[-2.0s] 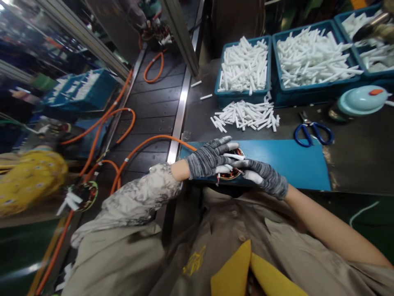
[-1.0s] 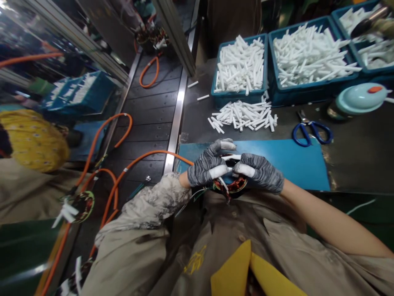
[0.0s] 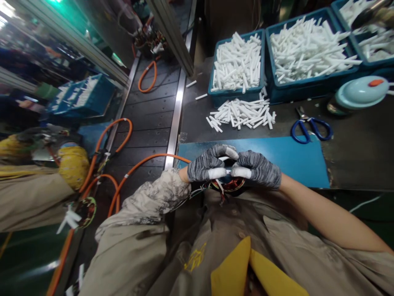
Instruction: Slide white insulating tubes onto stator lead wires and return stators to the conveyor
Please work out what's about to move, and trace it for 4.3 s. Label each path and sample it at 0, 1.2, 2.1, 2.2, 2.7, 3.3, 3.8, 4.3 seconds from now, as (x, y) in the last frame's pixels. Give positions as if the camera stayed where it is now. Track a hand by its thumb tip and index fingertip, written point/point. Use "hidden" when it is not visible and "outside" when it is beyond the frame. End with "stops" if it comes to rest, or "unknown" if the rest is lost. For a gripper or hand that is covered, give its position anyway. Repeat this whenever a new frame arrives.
copper-wound stator with orange cable: (229, 178) (223, 164) (219, 146) stops
white insulating tube: hidden hidden (243, 149) (240, 151) (232, 149) (230, 152) (232, 153) (237, 152)
left hand: (229, 174)/(232, 170) (217, 181)/(221, 154) (210, 157)/(215, 150) (210, 157)/(216, 150) (212, 159)/(219, 149) (221, 164)/(222, 149) (219, 163)/(221, 150) (215, 166)/(223, 150)
right hand: (231, 171)/(235, 175) (231, 178)/(234, 177) (244, 150)/(240, 145) (243, 152)/(238, 148) (237, 152)/(231, 147) (229, 150)/(239, 159) (234, 152)/(237, 151) unknown

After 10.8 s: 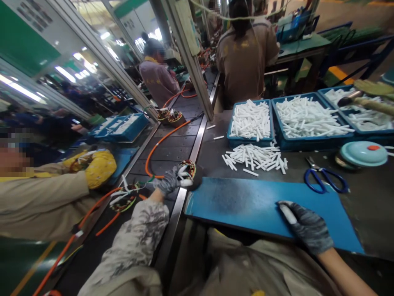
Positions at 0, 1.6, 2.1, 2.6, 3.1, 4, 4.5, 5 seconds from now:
copper-wound stator with orange cable: (188, 174) (242, 207) (247, 207) (243, 206) (241, 207) (243, 208) (241, 207) (243, 210)
left hand: (194, 164)/(193, 165) (180, 139)/(172, 135) (256, 205)/(252, 194) unknown
right hand: (283, 208)/(279, 204) (264, 217)/(259, 200) (266, 207)/(252, 197) (248, 206)/(243, 204) (238, 205)/(249, 208) (257, 208)/(253, 202) (255, 210)/(247, 205) (258, 210)/(256, 203)

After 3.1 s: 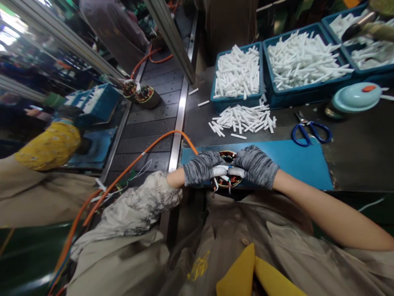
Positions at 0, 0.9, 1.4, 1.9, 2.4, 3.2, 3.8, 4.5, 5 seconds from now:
copper-wound stator with orange cable: (228, 170) (229, 170) (227, 170) (229, 173) (230, 169) (231, 171) (231, 174) (230, 171) (218, 151)
left hand: (228, 169)/(227, 169) (238, 168)/(233, 169) (235, 171)/(228, 170) (243, 173)/(236, 168) (238, 158)/(236, 137) (229, 171)/(234, 163) (233, 173)/(241, 164) (210, 169)/(219, 151) (211, 165)/(216, 155)
right hand: (224, 169)/(236, 170) (242, 168)/(238, 164) (241, 171)/(233, 168) (243, 171)/(242, 165) (248, 166)/(249, 159) (235, 171)/(232, 175) (229, 175)/(235, 179) (239, 191)/(239, 192) (246, 140)/(249, 138)

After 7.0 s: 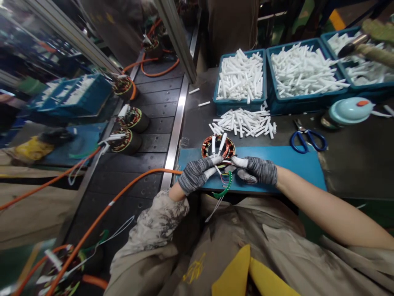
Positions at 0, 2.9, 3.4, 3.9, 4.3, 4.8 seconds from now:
copper-wound stator with orange cable: (219, 153) (87, 203) stops
copper-wound stator with orange cable: (134, 119) hidden (154, 146) (211, 164) (220, 167) (221, 168)
right hand: (228, 157)/(233, 177) (253, 179)/(246, 177) (251, 179)/(245, 176) (254, 177)/(248, 175) (236, 184)/(233, 173) (239, 170)/(235, 164)

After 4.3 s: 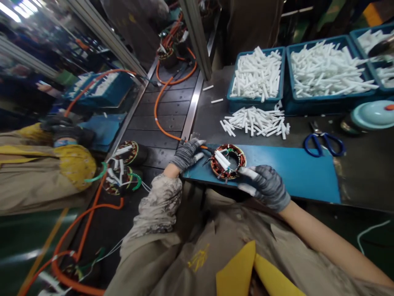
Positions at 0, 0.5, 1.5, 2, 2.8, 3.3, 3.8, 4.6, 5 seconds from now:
copper-wound stator with orange cable: (228, 162) (229, 164) (237, 169) (236, 172) (236, 173) (236, 173) (235, 176) stops
right hand: (243, 181)/(240, 170) (246, 168)/(243, 161) (254, 160)/(261, 175) (253, 170)/(259, 168) (252, 163)/(261, 174) (245, 167)/(237, 164) (243, 167)/(238, 167) (246, 177)/(239, 165) (245, 171)/(239, 167)

